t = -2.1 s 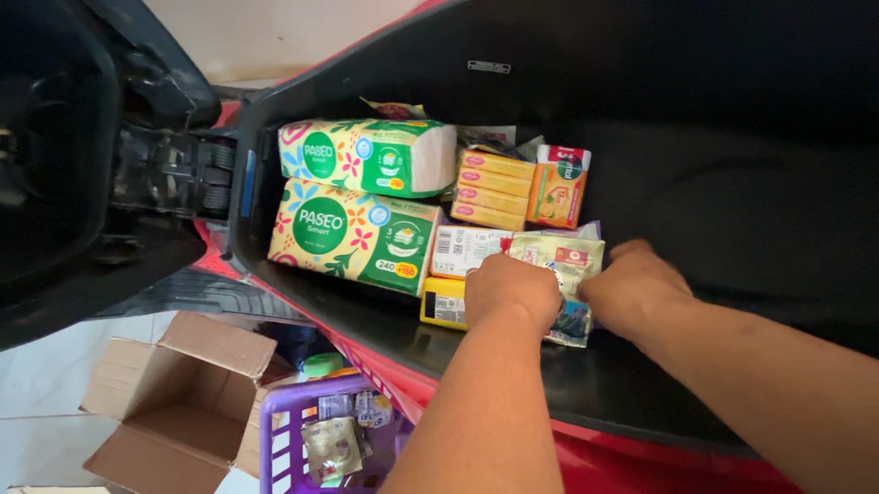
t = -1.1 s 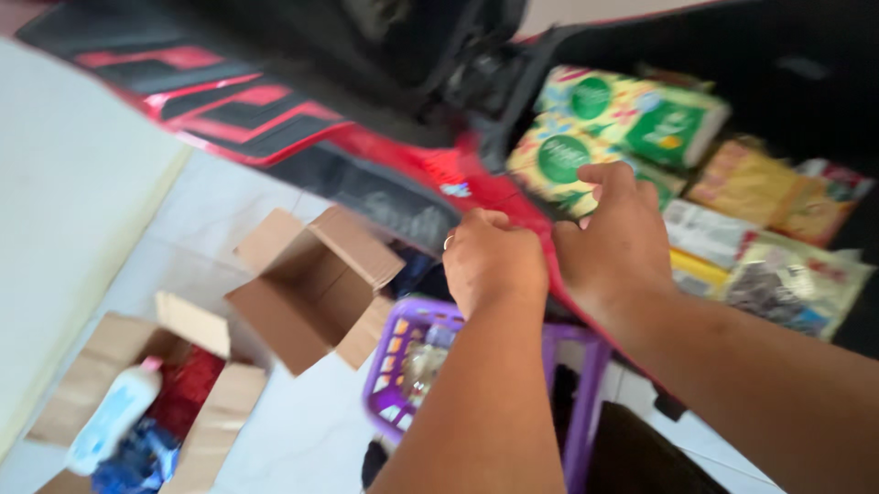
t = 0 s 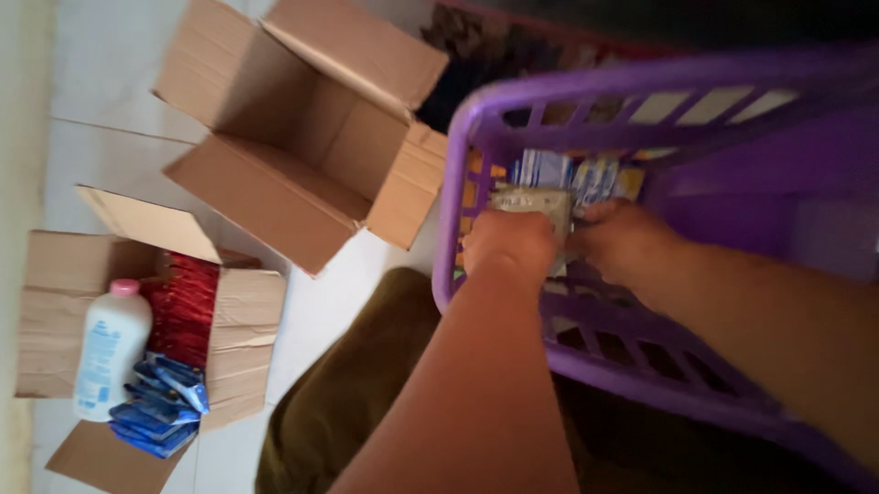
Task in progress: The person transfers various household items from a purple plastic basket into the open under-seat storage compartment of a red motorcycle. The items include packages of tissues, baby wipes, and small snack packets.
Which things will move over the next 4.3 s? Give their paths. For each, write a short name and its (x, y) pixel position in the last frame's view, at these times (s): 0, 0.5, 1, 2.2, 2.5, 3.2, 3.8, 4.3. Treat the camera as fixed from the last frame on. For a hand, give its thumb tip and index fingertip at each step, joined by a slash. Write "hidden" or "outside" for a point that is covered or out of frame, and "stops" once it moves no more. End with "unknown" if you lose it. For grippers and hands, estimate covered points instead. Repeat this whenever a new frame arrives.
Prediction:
gold snack packet: (533, 226) (526, 218) (531, 221) (585, 223) hidden hidden hidden hidden
left hand: (539, 231)/(523, 232) (551, 221)/(491, 216) (567, 238)/(500, 209) (537, 235)/(512, 227) (778, 203)/(733, 96) unknown
right hand: (558, 245)/(572, 231) (533, 239)/(540, 229) (552, 248)/(552, 240) (593, 233)/(582, 207) outside unknown

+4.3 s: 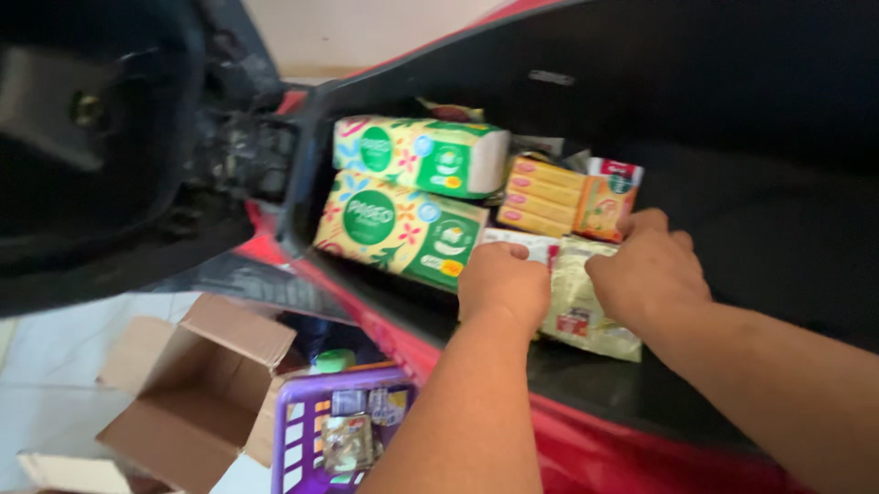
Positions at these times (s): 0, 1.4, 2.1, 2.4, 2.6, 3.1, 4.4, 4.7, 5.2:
gold snack packet: (346, 443) (346, 443) (363, 405) (352, 407) (337, 415) (371, 343) (629, 299) (626, 297) (639, 290)
left hand: (527, 266)/(523, 249) (319, 417)/(324, 421) (363, 395)/(341, 388) (336, 406)/(315, 388) (318, 418)/(299, 395) (359, 340)/(327, 323) (640, 297)/(617, 289) (639, 303)/(613, 295) (659, 304)/(639, 296)
right hand: (596, 269)/(635, 226) (332, 431)/(337, 432) (366, 403)/(365, 404) (364, 413)/(367, 414) (358, 420)/(364, 413) (397, 360)/(440, 331) (643, 305)/(642, 292) (638, 306)/(669, 288) (657, 305)/(696, 284)

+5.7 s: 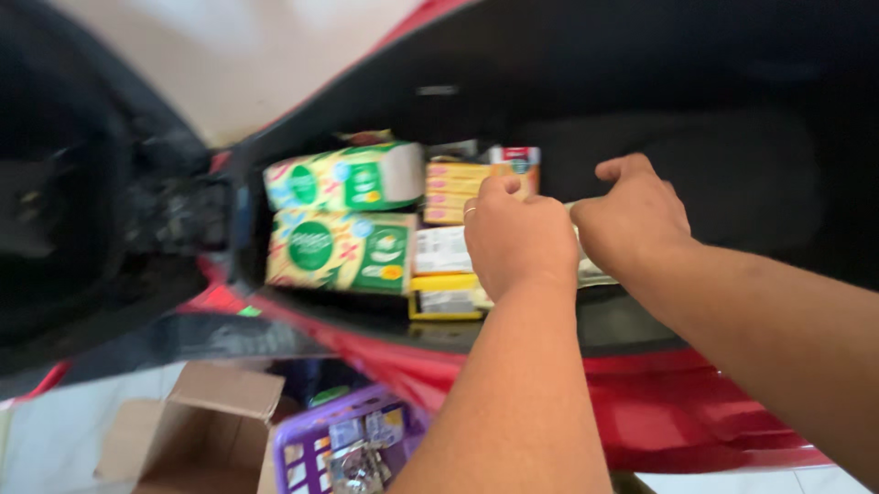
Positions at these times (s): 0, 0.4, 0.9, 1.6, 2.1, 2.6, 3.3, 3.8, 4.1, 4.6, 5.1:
gold snack packet: (357, 468) (357, 468) (357, 468) (357, 468) (377, 442) (379, 447) (330, 445) (348, 361) (384, 315) (494, 239) (620, 207)
left hand: (527, 204)/(513, 189) (311, 308)/(300, 296) (199, 488)/(201, 467) (330, 456)/(333, 450) (377, 453)/(365, 442) (369, 451)/(349, 440) (293, 451)/(306, 445) (304, 362)/(315, 360) (344, 314)/(353, 319) (453, 239)/(455, 245) (575, 198)/(566, 215)
right hand: (579, 216)/(610, 170) (368, 273)/(372, 222) (286, 443)/(291, 400) (359, 456)/(373, 433) (379, 451)/(381, 443) (390, 456)/(384, 446) (361, 452)/(359, 430) (392, 358)/(390, 326) (424, 317)/(428, 283) (525, 250)/(527, 219) (641, 224)/(644, 199)

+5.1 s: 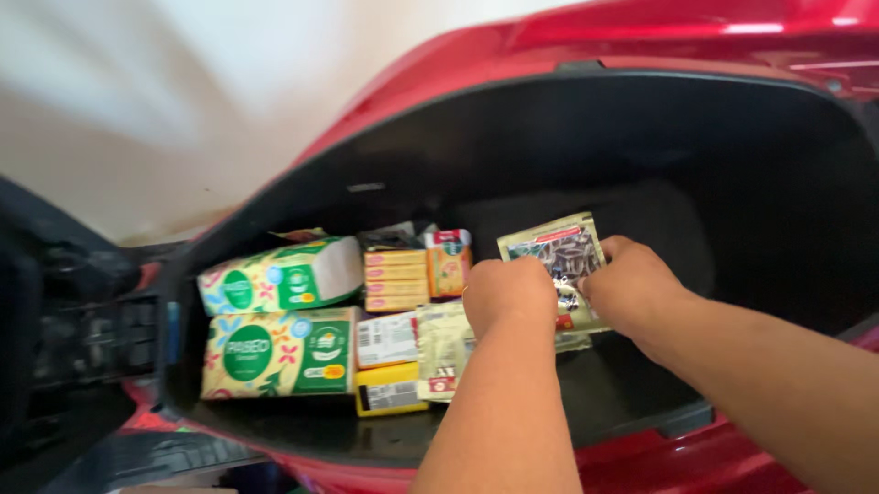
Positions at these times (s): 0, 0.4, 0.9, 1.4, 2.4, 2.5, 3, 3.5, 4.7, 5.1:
gold snack packet: (556, 274) (586, 293) (541, 313) (537, 316) (513, 332) stops
left hand: (518, 269)/(514, 284) (551, 286)/(545, 301) (537, 306)/(533, 305) (533, 300)/(518, 311) (333, 351)/(336, 355) (295, 392)/(293, 384) outside outside outside outside
right hand: (578, 287)/(578, 265) (610, 306)/(607, 287) (560, 317)/(566, 328) (558, 325)/(585, 330) (401, 344)/(418, 301) (364, 369)/(382, 322) outside/(239, 477) outside outside outside

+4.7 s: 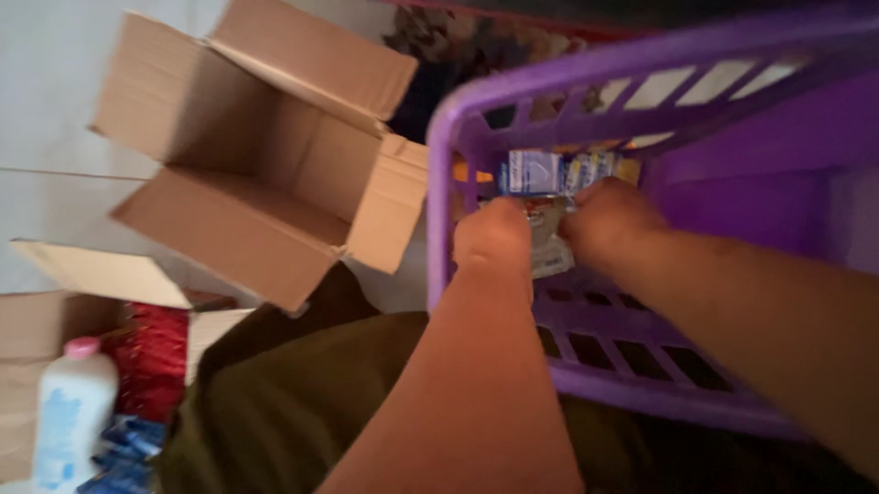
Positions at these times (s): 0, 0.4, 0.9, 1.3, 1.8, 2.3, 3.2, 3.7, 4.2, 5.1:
gold snack packet: (544, 236) (533, 223) (527, 228) (534, 223) (661, 207) hidden hidden hidden hidden hidden
left hand: (510, 211)/(507, 214) (536, 228)/(533, 229) (535, 235)/(526, 232) (523, 239)/(507, 236) (607, 285)/(581, 265) unknown
right hand: (564, 230)/(570, 226) (558, 231)/(570, 224) (547, 226)/(562, 227) (573, 227)/(573, 221) (768, 197)/(735, 199) unknown

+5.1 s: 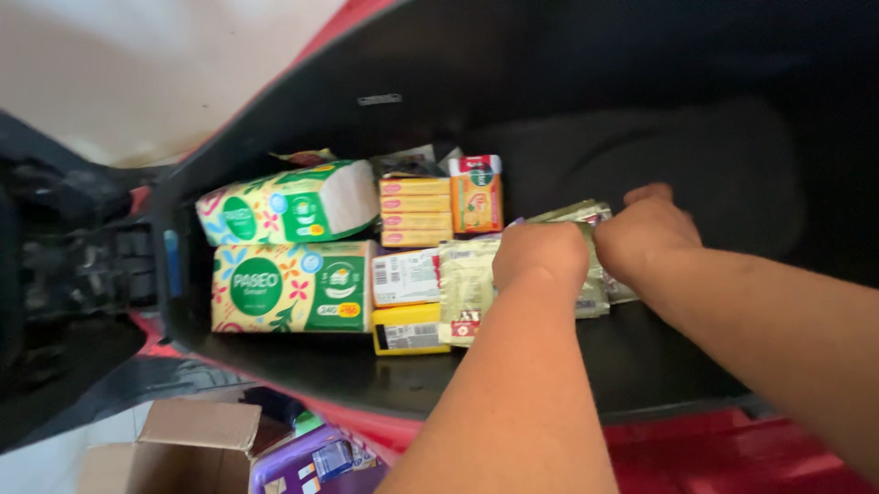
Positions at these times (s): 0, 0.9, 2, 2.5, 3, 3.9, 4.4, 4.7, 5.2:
gold snack packet: (566, 268) (488, 314) hidden hidden hidden hidden hidden hidden hidden
yellow, white and blue sachets: (404, 392) (404, 392) (404, 392) (404, 392) (408, 395) (369, 465) (335, 468) (326, 472) (344, 465)
left hand: (560, 236)/(551, 251) (188, 386)/(201, 372) outside/(277, 493) (353, 449)/(359, 452) (365, 444)/(370, 448) outside/(304, 485) outside outside outside
right hand: (599, 236)/(642, 197) (269, 351)/(290, 287) (347, 466)/(365, 445) (374, 436)/(388, 417) (378, 432)/(399, 393) outside outside outside outside

